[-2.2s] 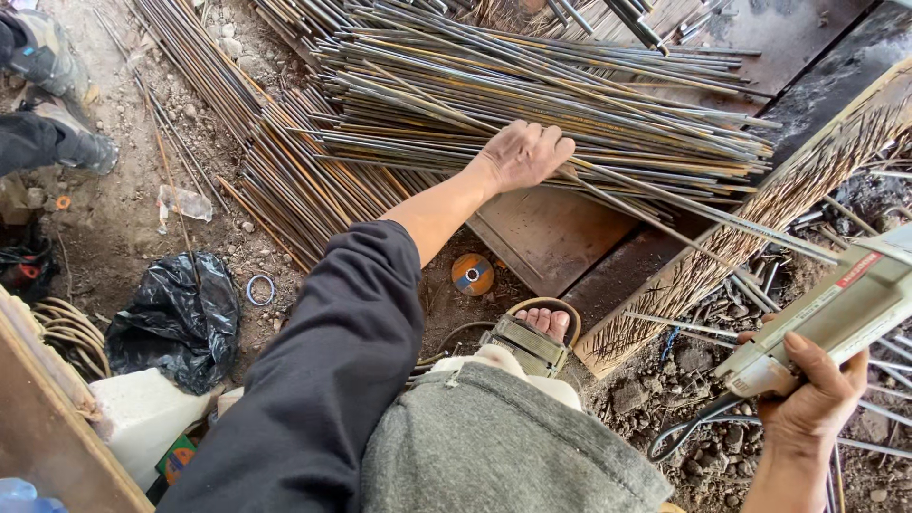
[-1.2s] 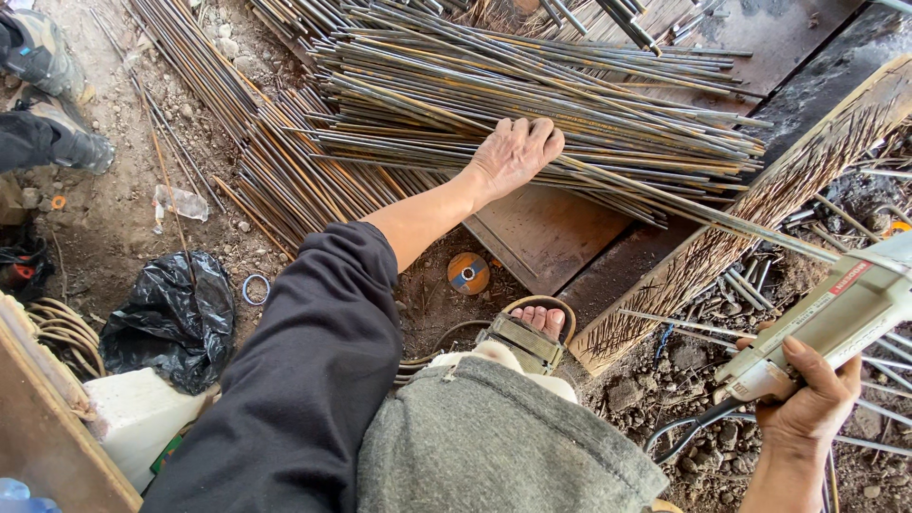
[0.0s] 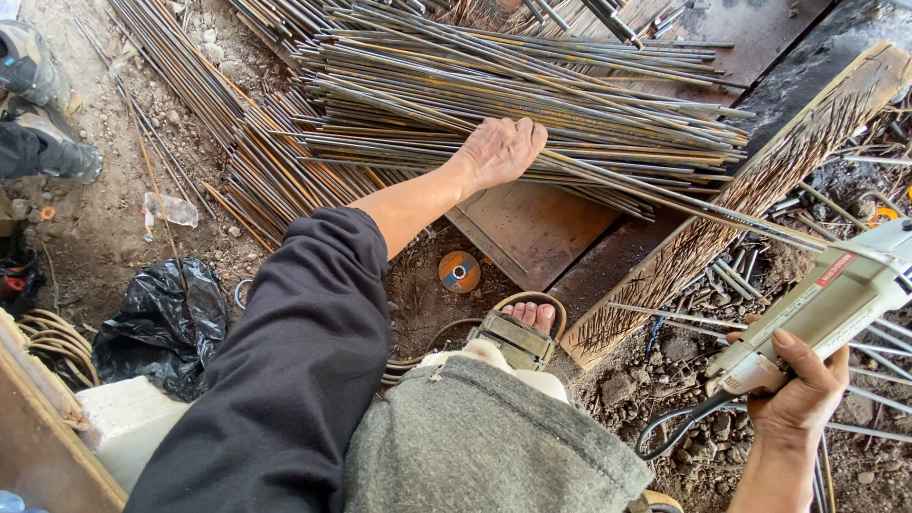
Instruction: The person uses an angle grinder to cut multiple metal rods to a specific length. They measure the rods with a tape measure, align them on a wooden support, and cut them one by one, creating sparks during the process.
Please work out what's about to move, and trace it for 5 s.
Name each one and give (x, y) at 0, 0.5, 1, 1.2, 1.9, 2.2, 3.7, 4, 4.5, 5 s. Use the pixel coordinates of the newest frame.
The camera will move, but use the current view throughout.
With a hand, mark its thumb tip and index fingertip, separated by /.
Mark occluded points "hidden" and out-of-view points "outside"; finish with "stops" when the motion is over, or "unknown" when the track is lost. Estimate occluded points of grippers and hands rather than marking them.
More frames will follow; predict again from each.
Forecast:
angle grinder: (822, 308) (850, 309) (845, 300) (847, 299) (854, 288) (804, 281) (724, 250) (731, 258) (736, 266) (742, 264)
bundle of long metal rods: (691, 205) (779, 229) (770, 224) (773, 224) (843, 238) (843, 238) (858, 248) (862, 248) (872, 257) (874, 267)
left hand: (525, 134)/(528, 135) (529, 149)/(532, 134) (523, 146)/(527, 127) (522, 148)/(528, 128) (702, 347)/(679, 372) (670, 334)/(641, 343) (607, 178)/(579, 169) stops
right hand: (775, 339)/(807, 308) (791, 337)/(825, 321) (783, 329)/(823, 307) (782, 330)/(819, 307) (760, 297)/(821, 296) (723, 304)/(786, 294) (672, 284)/(719, 266) (678, 293)/(709, 276) (679, 304)/(709, 286) (684, 301)/(715, 281)

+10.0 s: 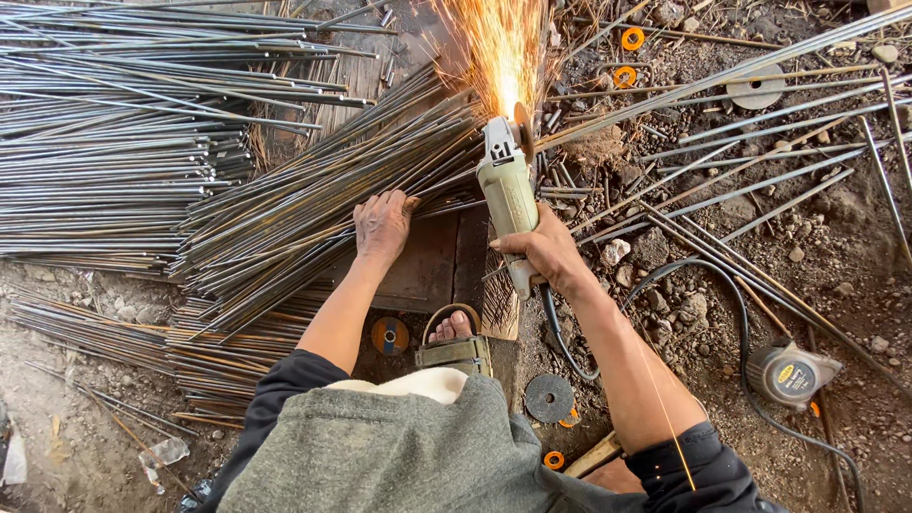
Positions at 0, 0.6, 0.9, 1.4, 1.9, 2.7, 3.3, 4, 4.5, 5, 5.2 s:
angle grinder: (507, 195) (509, 195) (533, 200) (610, 162) (698, 124) (650, 121) (673, 137) (824, 228) (823, 233) (818, 261) (818, 261)
bundle of long metal rods: (573, 133) (574, 134) (592, 121) (592, 121) (592, 121) (592, 121) (592, 121) (592, 121) (592, 121) (592, 121) (651, 89)
single short metal rod: (445, 209) (445, 209) (445, 209) (397, 218) (382, 240) (754, 107) (700, 124) (535, 191) (510, 190) (488, 157) (478, 161)
left hand: (418, 200)/(400, 208) (419, 201)/(401, 209) (404, 204)/(386, 211) (401, 221)/(376, 215) (381, 245)/(374, 247) (582, 252)/(559, 239) (524, 252)/(522, 247) (454, 279)/(456, 273) (442, 276)/(446, 275) (434, 277)/(439, 273) (425, 283)/(426, 277)
right hand: (486, 250)/(515, 217) (485, 245)/(515, 217) (501, 255)/(528, 219) (560, 205)/(591, 175) (643, 181)/(662, 137) (613, 152)/(628, 136) (619, 179)/(667, 158) (753, 259)/(863, 251) (754, 244)/(859, 253) (656, 132)/(660, 132) (650, 90)/(638, 101)

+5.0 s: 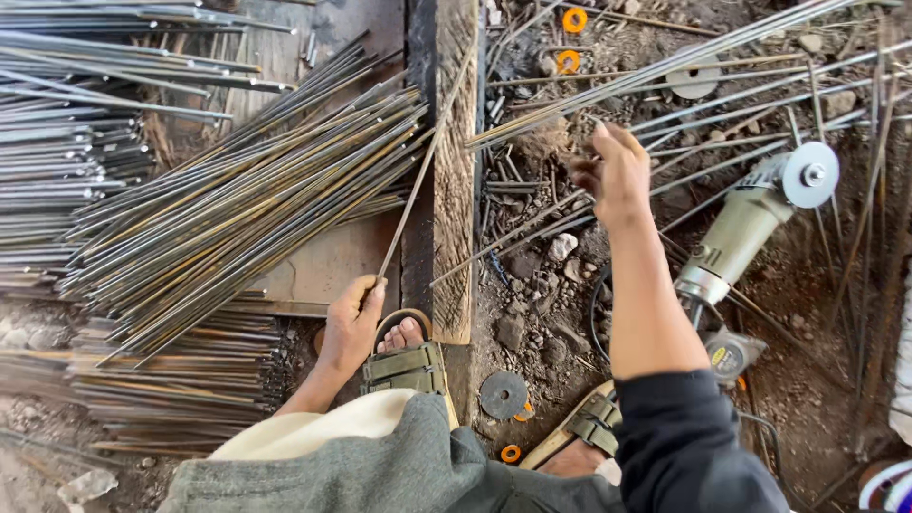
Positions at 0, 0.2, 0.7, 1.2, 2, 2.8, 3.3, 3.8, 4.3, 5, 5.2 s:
angle grinder: (741, 235) (741, 235) (741, 235) (741, 235) (741, 235) (741, 235) (741, 235) (741, 235) (754, 223) (759, 229) (768, 217)
bundle of long metal rods: (598, 94) (601, 96) (518, 163) (487, 172) (475, 182) (475, 181) (480, 177) (558, 145) (513, 150) (518, 134) (505, 141)
single short metal rod: (425, 165) (416, 172) (346, 158) hidden hidden hidden hidden hidden hidden hidden hidden
left hand: (376, 287)/(382, 282) (367, 295)/(368, 287) (333, 186)/(326, 174) (430, 212)/(431, 207) (417, 218)/(408, 190) (403, 231)/(414, 203) (401, 234)/(411, 208) (441, 208)/(416, 209) (329, 250)/(295, 250) (256, 252)/(224, 257) (263, 256)/(227, 258)
right hand: (599, 127)/(602, 125) (592, 83)/(580, 93) (391, 206)/(401, 221) (478, 170)/(476, 170) (475, 168)/(476, 184) (474, 169)/(479, 180) (488, 162)/(494, 180) (495, 170)/(501, 187) (723, 227)/(788, 246) (693, 261)/(750, 266) (698, 250)/(752, 240)

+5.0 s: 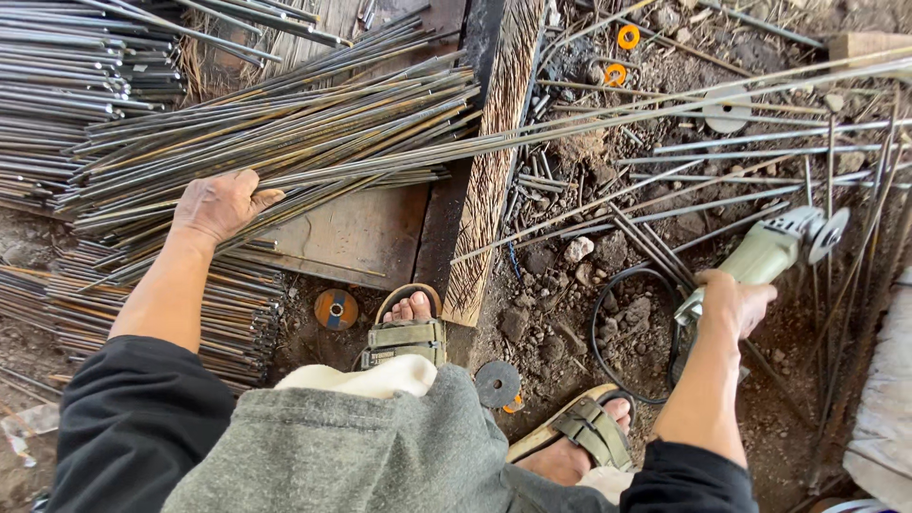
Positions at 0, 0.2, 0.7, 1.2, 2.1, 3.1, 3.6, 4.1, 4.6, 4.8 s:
angle grinder: (755, 264) (767, 251) (704, 138) (558, 153) (483, 171) (485, 172) (486, 185) (485, 173) stops
bundle of long metal rods: (556, 130) (544, 132) (526, 131) (506, 125) (575, 120) (575, 124) (576, 124) stops
left hand: (278, 194)/(244, 194) (286, 200)/(249, 194) (281, 193)/(245, 185) (513, 265)/(514, 281) (368, 164)/(365, 158) stops
right hand: (700, 277)/(751, 290) (712, 264)/(761, 264) (652, 186)/(678, 136) (498, 186)/(567, 172) (465, 229)/(506, 183) (462, 226)/(505, 182) (471, 239)/(508, 193) (468, 235)/(515, 187) (468, 229)/(509, 186) (469, 235)/(507, 189)

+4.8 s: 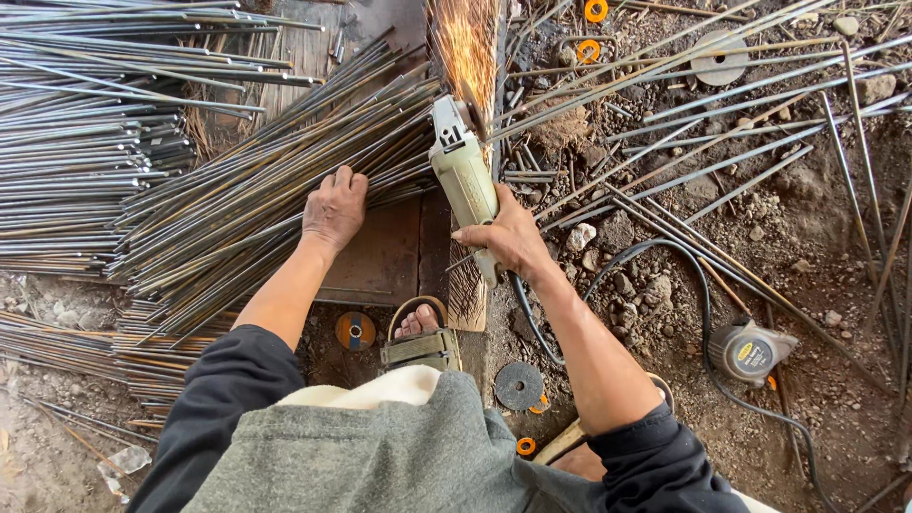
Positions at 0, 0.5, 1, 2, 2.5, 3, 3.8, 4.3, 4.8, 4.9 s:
angle grinder: (462, 178) (465, 185) (466, 188) (464, 187) (466, 187) (464, 184) (462, 183) (496, 181) (593, 143) (595, 141)
bundle of long metal rods: (553, 107) (551, 108) (559, 105) (537, 104) (534, 104) (536, 103) (513, 105) (463, 91) stops
left hand: (358, 191)/(355, 188) (358, 190)/(356, 185) (357, 191)/(355, 187) (359, 190)/(357, 184) (359, 189)/(357, 183) (359, 189)/(357, 183) (358, 189)/(356, 182) (377, 195)/(351, 181) (366, 206)/(342, 191) (371, 210)/(350, 204)
right hand: (444, 243)/(484, 190) (444, 248)/(487, 194) (440, 249)/(483, 198) (436, 248)/(479, 196) (443, 245)/(481, 196) (442, 243)/(484, 192) (436, 247)/(476, 195) (475, 239)/(505, 189) (561, 186)/(588, 155) (563, 184)/(591, 155)

